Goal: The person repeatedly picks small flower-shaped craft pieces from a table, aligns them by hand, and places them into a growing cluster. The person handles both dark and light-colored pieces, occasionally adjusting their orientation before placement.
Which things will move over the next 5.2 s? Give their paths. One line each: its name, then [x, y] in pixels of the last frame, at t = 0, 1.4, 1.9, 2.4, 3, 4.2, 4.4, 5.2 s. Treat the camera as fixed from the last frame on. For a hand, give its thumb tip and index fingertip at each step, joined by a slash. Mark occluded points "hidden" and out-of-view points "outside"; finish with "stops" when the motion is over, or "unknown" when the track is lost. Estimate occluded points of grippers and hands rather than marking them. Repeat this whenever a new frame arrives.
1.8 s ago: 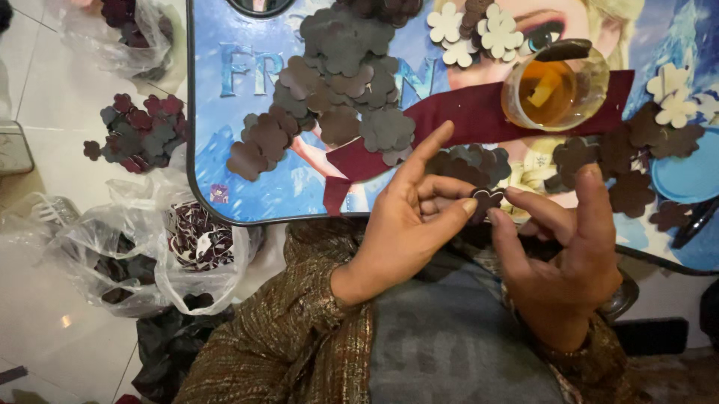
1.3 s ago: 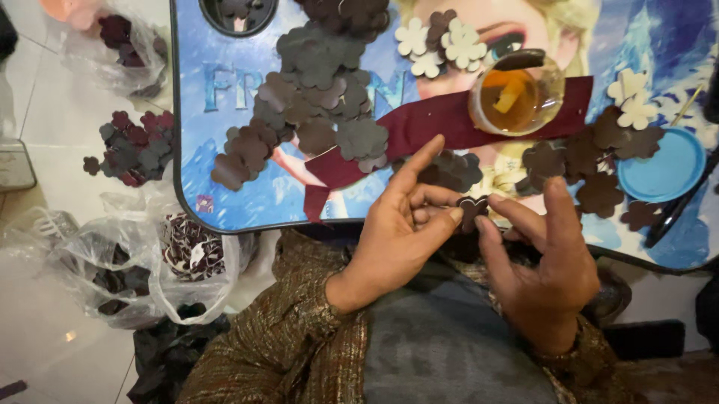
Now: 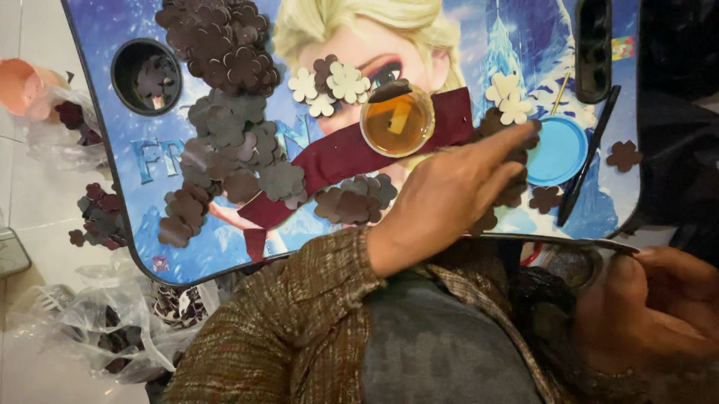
dark brown flower piece: [624, 249] [449, 168] [368, 212] [320, 223] [306, 232] [327, 216] stops
brown flower piece: hidden [198, 228] [268, 230] [287, 213] [304, 199] hidden hidden hidden
small bunch of brown and gray flower pieces: [182, 215] [206, 214] [121, 211] stops
left hand: [522, 165]/[530, 118] [184, 238]/[170, 235] [250, 230]/[248, 224] [276, 217]/[268, 205] [284, 205]/[284, 170] [303, 203]/[327, 164] [324, 214]/[325, 157] [331, 217]/[309, 154]
right hand: [623, 264]/[633, 260] [498, 179]/[504, 176] [425, 207]/[476, 134] [328, 231]/[305, 149] [353, 223]/[351, 117] [376, 208]/[394, 109] [374, 209]/[392, 111] [365, 212]/[384, 119]

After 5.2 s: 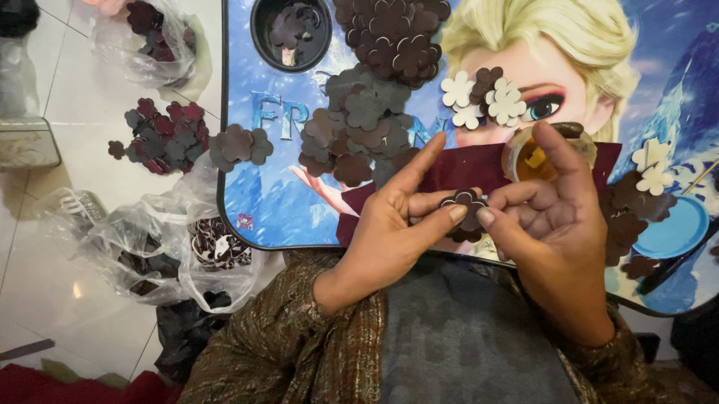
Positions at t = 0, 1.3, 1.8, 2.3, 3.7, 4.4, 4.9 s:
dark brown flower piece: [466, 210] [487, 204] [486, 208] [486, 209] [395, 5] stops
left hand: [455, 211]/[436, 136] [469, 216]/[438, 123] [467, 220]/[444, 131] [466, 217]/[446, 133] [454, 76]/[470, 35] [487, 123]/[494, 97] [463, 86]/[471, 84]
right hand: [490, 215]/[543, 125] [529, 207]/[592, 130] [511, 211]/[576, 129] [505, 214]/[575, 127] [526, 184]/[562, 149] [513, 216]/[555, 181] [575, 269]/[555, 235]

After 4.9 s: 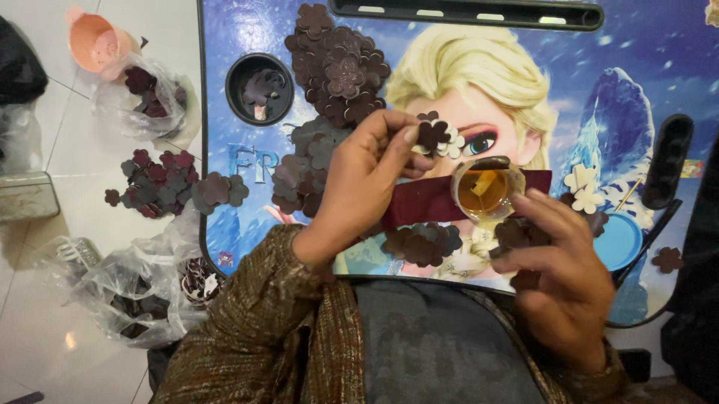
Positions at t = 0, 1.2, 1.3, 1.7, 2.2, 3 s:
white flower piece: [422, 144] [464, 216] [465, 216] [466, 219] [455, 236] [459, 219]
left hand: [413, 132]/[422, 130] [443, 214]/[451, 166] [448, 215]/[456, 170] [446, 213]/[453, 167] [438, 225]/[452, 193] [221, 187]/[214, 179]
right hand: [517, 289]/[505, 259] [491, 236]/[473, 218] [491, 231]/[473, 212] [529, 231]/[518, 214] [470, 241]/[513, 202] [478, 227]/[513, 183]

